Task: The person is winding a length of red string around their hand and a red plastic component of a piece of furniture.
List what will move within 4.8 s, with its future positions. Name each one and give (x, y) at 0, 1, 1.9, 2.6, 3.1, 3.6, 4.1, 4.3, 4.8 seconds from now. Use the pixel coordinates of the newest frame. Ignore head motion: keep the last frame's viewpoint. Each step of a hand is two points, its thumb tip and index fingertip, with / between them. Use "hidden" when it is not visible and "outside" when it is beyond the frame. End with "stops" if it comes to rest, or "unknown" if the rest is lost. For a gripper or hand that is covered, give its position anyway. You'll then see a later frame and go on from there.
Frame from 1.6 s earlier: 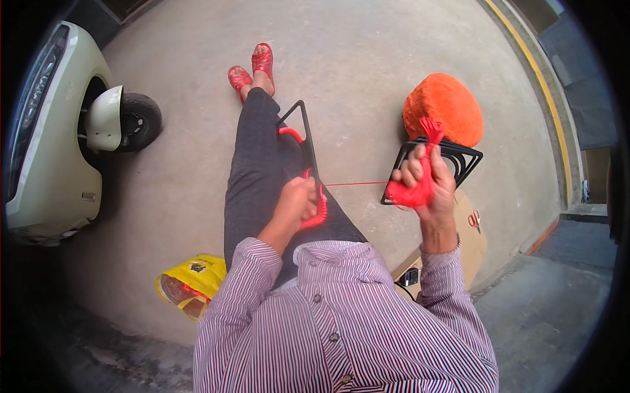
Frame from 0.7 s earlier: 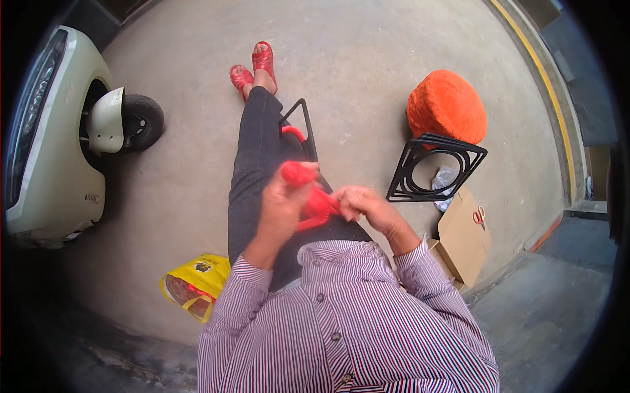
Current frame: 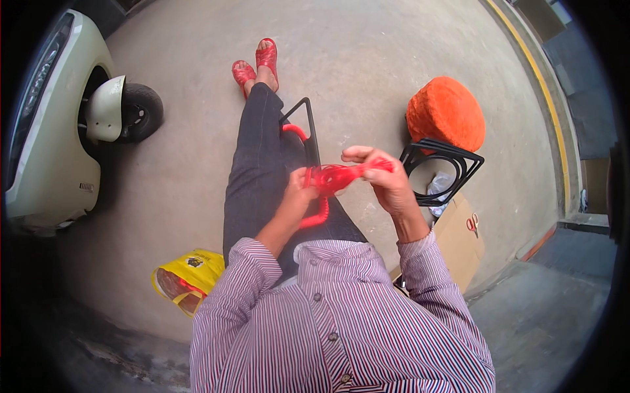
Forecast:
bundle of red string: (343, 175) (336, 207) (475, 195) (287, 192) (395, 168) (342, 193) (374, 197) (345, 192) (328, 185)
left hand: (316, 189)/(310, 171) (313, 183)/(310, 194) (311, 191)/(309, 192) (295, 195)/(299, 187) (315, 191)/(315, 172) (317, 193)/(316, 173) (326, 191)/(322, 168) (306, 175)/(302, 179) (316, 166)/(316, 181)
right hand: (362, 176)/(359, 169) (328, 202)/(325, 192) (493, 178)/(479, 170) (333, 189)/(330, 182) (421, 165)/(421, 161) (334, 188)/(332, 178) (374, 201)/(361, 184) (352, 197)/(347, 187) (333, 188)/(329, 172)

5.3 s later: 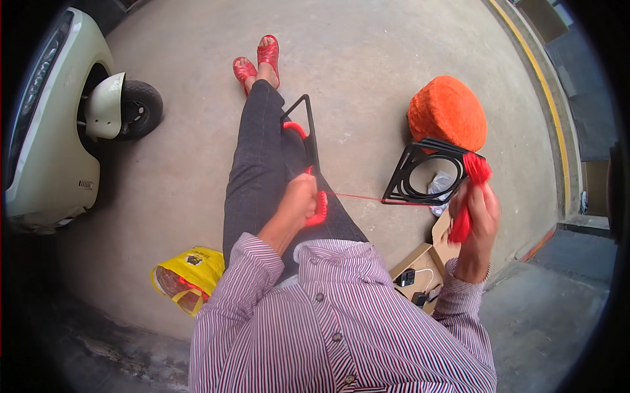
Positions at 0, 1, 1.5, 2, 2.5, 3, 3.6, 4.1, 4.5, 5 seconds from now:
bundle of red string: (470, 195) (329, 185) (402, 221) (366, 193) (320, 189) (433, 212) (316, 186) (331, 180) (396, 207) (402, 198)
left hand: (315, 183)/(315, 187) (311, 191)/(312, 177) (317, 187)/(315, 169) (308, 174)/(304, 177) (310, 166)/(313, 176) (315, 182)/(316, 182) (317, 186)/(318, 171) (309, 187)/(309, 175) (315, 184)/(309, 166) (317, 176)/(315, 169)
right hand: (476, 185)/(456, 191) (328, 194)/(328, 181) (414, 209)/(394, 202) (375, 203)/(380, 188) (326, 190)/(325, 180) (446, 191)/(422, 173) (352, 180)/(336, 194) (328, 189)/(331, 178) (389, 192)/(383, 180) (399, 211)/(410, 182)

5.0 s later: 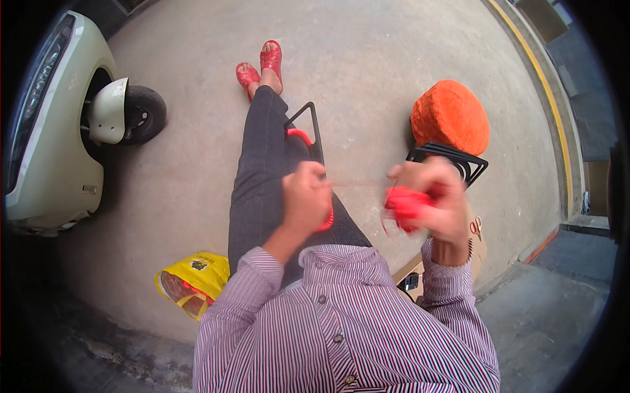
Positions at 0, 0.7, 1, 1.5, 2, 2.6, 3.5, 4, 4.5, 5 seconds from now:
bundle of red string: (407, 205) (346, 171) (434, 192) (355, 201) (337, 207) (346, 192) (323, 190) (437, 194) (348, 197) (399, 202)
left hand: (322, 182)/(320, 175) (318, 168)/(319, 179) (319, 179)/(321, 182) (328, 230)/(322, 218) (331, 229)/(323, 218) (346, 196)/(350, 180) (313, 194)/(309, 186) (320, 195)/(321, 175) (322, 203)/(321, 180) (328, 203)/(322, 172)
right hand: (404, 218)/(415, 190) (356, 170)/(353, 156) (444, 178)/(423, 170) (346, 187)/(347, 192) (326, 209)/(324, 208) (350, 185)/(330, 172) (331, 198)/(330, 188) (456, 168)/(441, 159) (346, 196)/(349, 182) (392, 215)/(384, 187)

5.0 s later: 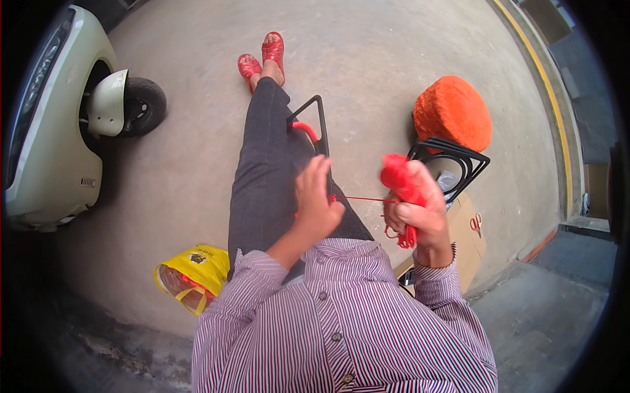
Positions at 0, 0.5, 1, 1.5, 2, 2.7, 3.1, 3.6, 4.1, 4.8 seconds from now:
bundle of red string: (404, 196) (329, 195) (425, 171) (442, 182) (308, 182) (387, 193) (487, 253) (337, 200) (377, 161) (475, 185)
left hand: (330, 196)/(324, 165) (311, 183)/(309, 196) (319, 171)/(320, 185) (326, 189)/(322, 187) (297, 184)/(304, 172) (323, 186)/(326, 173) (322, 189)/(319, 166) (313, 182)/(304, 191) (319, 169)/(318, 176) (322, 189)/(319, 172)
right hand: (397, 209)/(389, 180) (332, 203)/(328, 186) (440, 148)/(424, 138) (455, 169)/(442, 165) (363, 176)/(353, 178) (419, 184)/(404, 181) (500, 252)/(487, 218) (338, 200)/(335, 192) (391, 154)/(381, 147) (491, 167)/(475, 162)

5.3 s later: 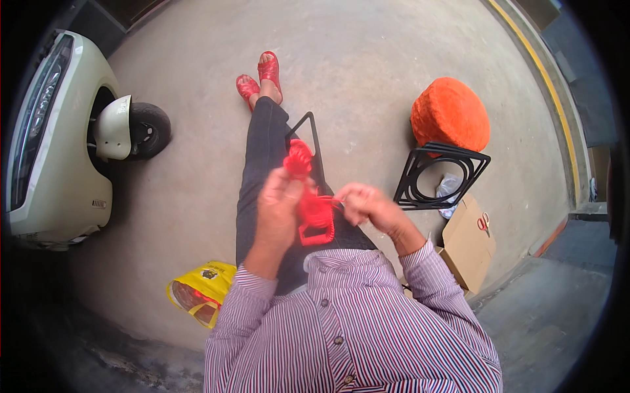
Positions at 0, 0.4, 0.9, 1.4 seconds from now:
bundle of red string: (307, 187) (330, 200) (373, 183) (471, 237)
left hand: (303, 182)/(305, 173) (318, 205)/(319, 193) (324, 199)/(326, 189) (323, 201)/(323, 187)
right hand: (351, 192)/(337, 202) (330, 208)/(327, 201) (388, 172)/(381, 175) (484, 247)/(477, 206)

